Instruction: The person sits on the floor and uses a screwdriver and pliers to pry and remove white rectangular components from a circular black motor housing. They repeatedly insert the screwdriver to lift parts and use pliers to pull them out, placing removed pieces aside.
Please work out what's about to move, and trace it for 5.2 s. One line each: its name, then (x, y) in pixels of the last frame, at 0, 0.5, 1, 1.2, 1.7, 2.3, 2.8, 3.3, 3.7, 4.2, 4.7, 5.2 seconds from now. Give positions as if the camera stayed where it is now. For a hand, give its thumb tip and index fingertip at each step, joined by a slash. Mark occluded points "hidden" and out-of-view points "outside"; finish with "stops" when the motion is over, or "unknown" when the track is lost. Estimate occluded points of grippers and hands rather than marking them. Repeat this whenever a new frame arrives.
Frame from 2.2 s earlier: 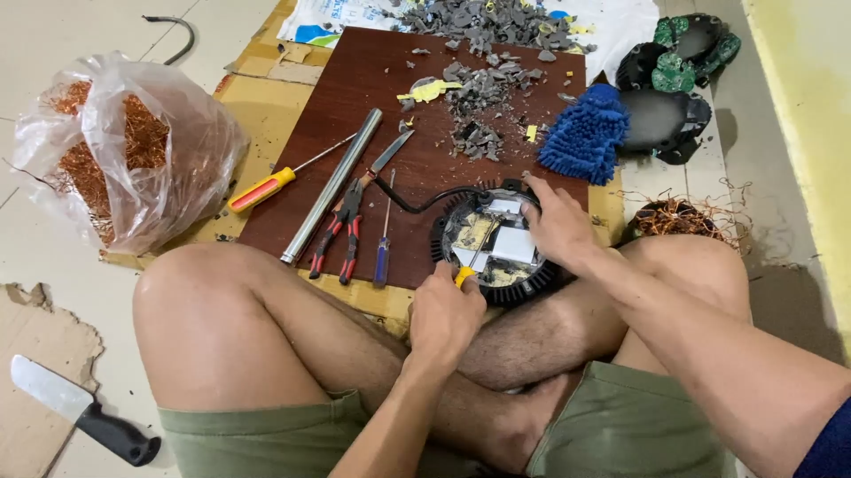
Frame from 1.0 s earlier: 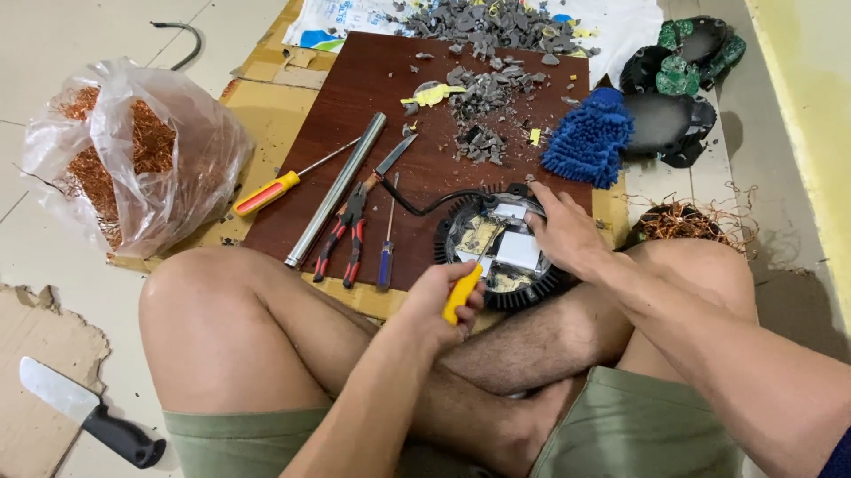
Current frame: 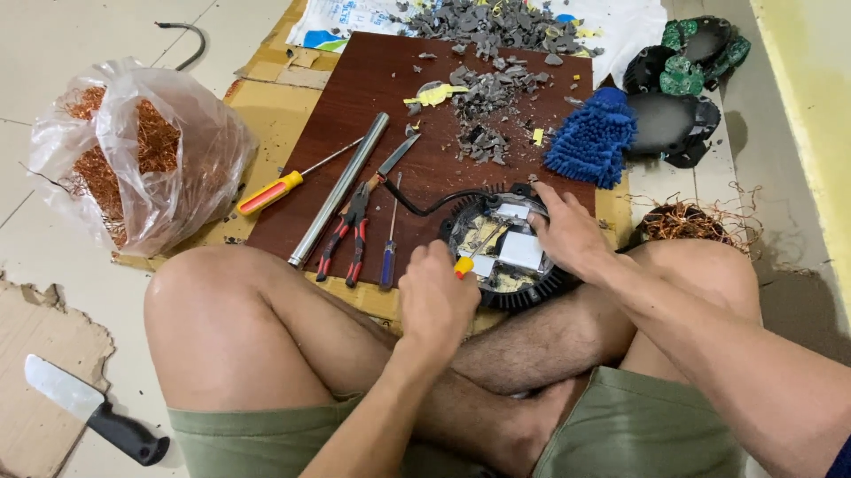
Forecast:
yellow and red screwdriver: (463, 267) (469, 283) (474, 274) (474, 272) (474, 275) (471, 273) (480, 276) (473, 273) (464, 271) stops
left hand: (469, 278)/(448, 269) (478, 265)/(475, 276) (468, 265)/(474, 280) (492, 279)/(472, 286) (458, 272)/(478, 284) (458, 265)/(472, 279) (461, 271)/(492, 285) (459, 263)/(469, 282) (474, 280)/(452, 282) (472, 276)/(450, 282) (475, 282)/(448, 289) (475, 284)/(450, 283)

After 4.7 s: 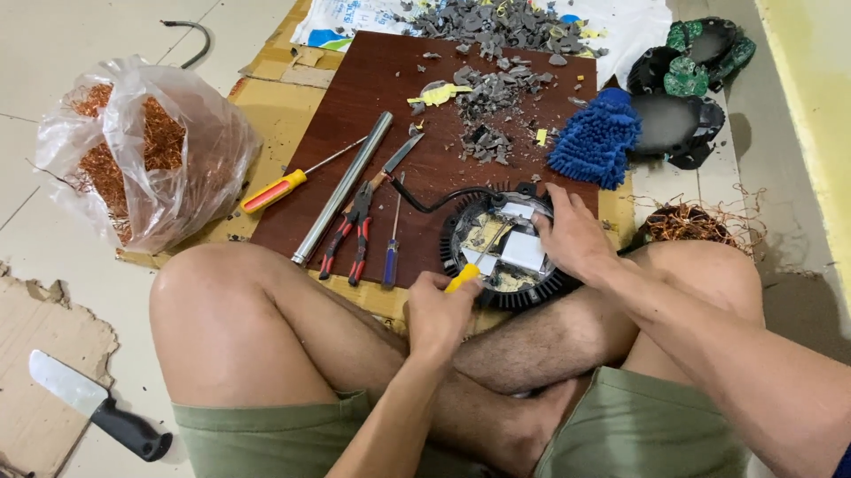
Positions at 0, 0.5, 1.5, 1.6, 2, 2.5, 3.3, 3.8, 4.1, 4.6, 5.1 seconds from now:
yellow and red screwdriver: (467, 275) (469, 275) (475, 269) (473, 273) (465, 273) (467, 272) (486, 275) (478, 272) (475, 270) (482, 276) (478, 279)
left hand: (479, 283)/(452, 289) (480, 284)/(454, 284) (466, 263)/(455, 288) (454, 259)/(468, 282) (475, 279)/(457, 278) (478, 282)/(459, 281) (468, 267)/(485, 289) (471, 264)/(477, 291) (487, 282)/(461, 276) (502, 284)/(480, 298) (462, 275)/(483, 285)

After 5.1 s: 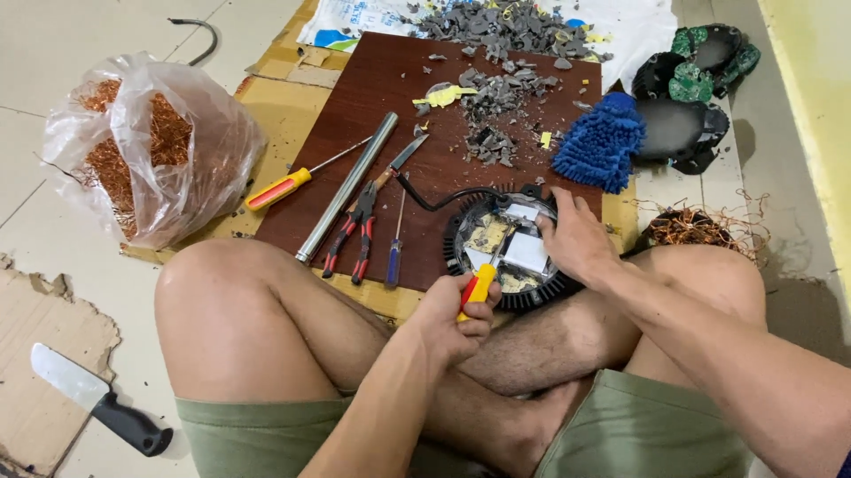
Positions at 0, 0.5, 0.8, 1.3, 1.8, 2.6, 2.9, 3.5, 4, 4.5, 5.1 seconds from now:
left hand: (468, 273)/(489, 283) (466, 266)/(482, 285) (478, 286)/(454, 273) (503, 288)/(473, 296) (474, 262)/(490, 281) (478, 284)/(458, 274) (476, 272)/(494, 284) (472, 265)/(492, 280) (470, 271)/(489, 282) (463, 264)/(476, 286) (460, 266)/(486, 285)

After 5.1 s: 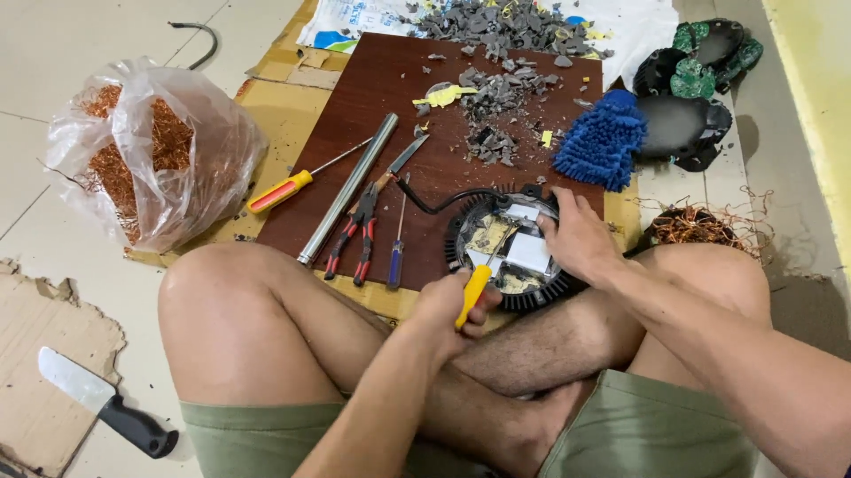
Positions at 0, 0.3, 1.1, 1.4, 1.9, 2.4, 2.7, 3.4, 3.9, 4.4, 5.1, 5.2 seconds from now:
yellow and red screwdriver: (479, 278) (473, 273) (488, 259) (479, 272) (483, 278) (485, 281) (483, 290) (485, 268) (481, 273) (493, 268) (488, 261) (480, 271)
left hand: (459, 267)/(485, 285) (488, 287)/(462, 281) (490, 265)/(466, 284) (470, 266)/(475, 289) (470, 271)/(474, 294) (473, 270)/(485, 296) (483, 273)/(480, 296) (500, 270)/(483, 294) (491, 277)/(467, 283) (494, 276)/(480, 290) (488, 270)/(475, 296) (491, 281)/(459, 277)

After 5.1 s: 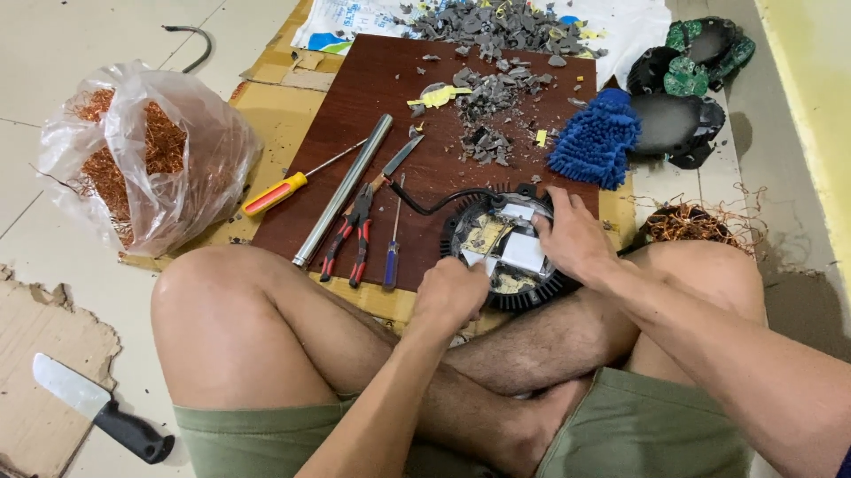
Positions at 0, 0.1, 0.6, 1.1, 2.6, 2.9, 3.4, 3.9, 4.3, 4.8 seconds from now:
yellow and red screwdriver: (483, 260) (474, 271) (478, 264) (477, 290) (444, 295) (443, 298) (439, 295) stops
round black finned motor housing: (508, 248) (507, 248) (506, 247) (507, 248) (535, 246) (541, 238) (533, 236) (534, 233) stops
left hand: (482, 270)/(470, 296) (486, 280)/(453, 276) (485, 276)/(468, 295) (482, 264)/(479, 285) (433, 272)/(451, 292) (436, 273)/(449, 292) (430, 272)/(443, 289) (420, 266)/(429, 281) (427, 267)/(436, 283) (428, 269)/(436, 286)
right hand: (534, 219)/(546, 192) (537, 218)/(547, 192) (536, 217)/(547, 191) (538, 219)/(549, 195) (511, 242)/(524, 228) (524, 216)/(520, 211) (520, 221)/(507, 215) (507, 226)/(505, 236) (518, 212)/(511, 219) (509, 216)/(517, 229)

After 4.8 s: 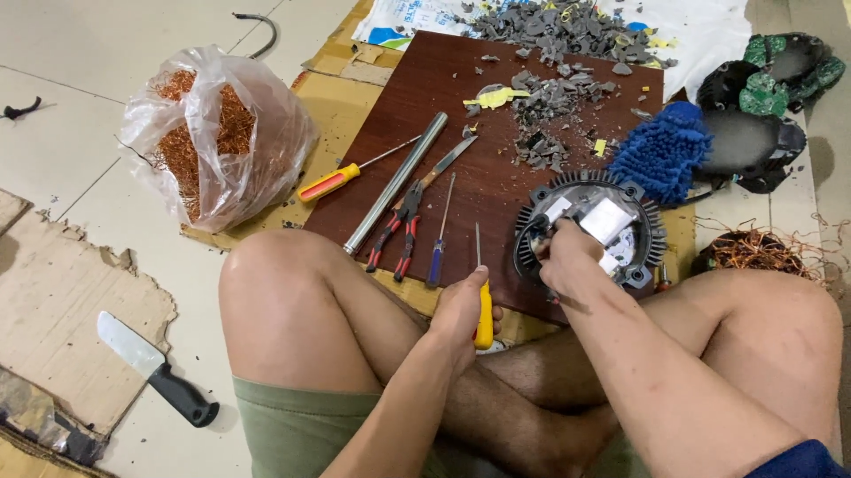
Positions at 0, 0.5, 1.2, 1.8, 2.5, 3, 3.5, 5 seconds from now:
yellow and red screwdriver: (483, 293) (483, 294) (486, 293) (497, 283) (423, 231) (421, 232) (415, 235) (431, 200)
thin blue-handled screwdriver: (437, 244) (437, 244) (437, 244) (437, 244) (437, 244) (437, 244) (464, 225) (572, 244)
left hand: (479, 270)/(485, 288) (480, 269)/(487, 286) (485, 269)/(490, 287) (508, 293)/(504, 290) (448, 257)/(427, 226) (438, 255)/(431, 242) (425, 246)/(422, 245) (463, 246)/(453, 243)
right hand: (562, 222)/(569, 236) (562, 219)/(569, 237) (615, 200)/(621, 203) (741, 190)/(751, 186) (594, 222)/(660, 211) (594, 216)/(648, 216) (595, 220)/(646, 219) (602, 181)/(623, 184)

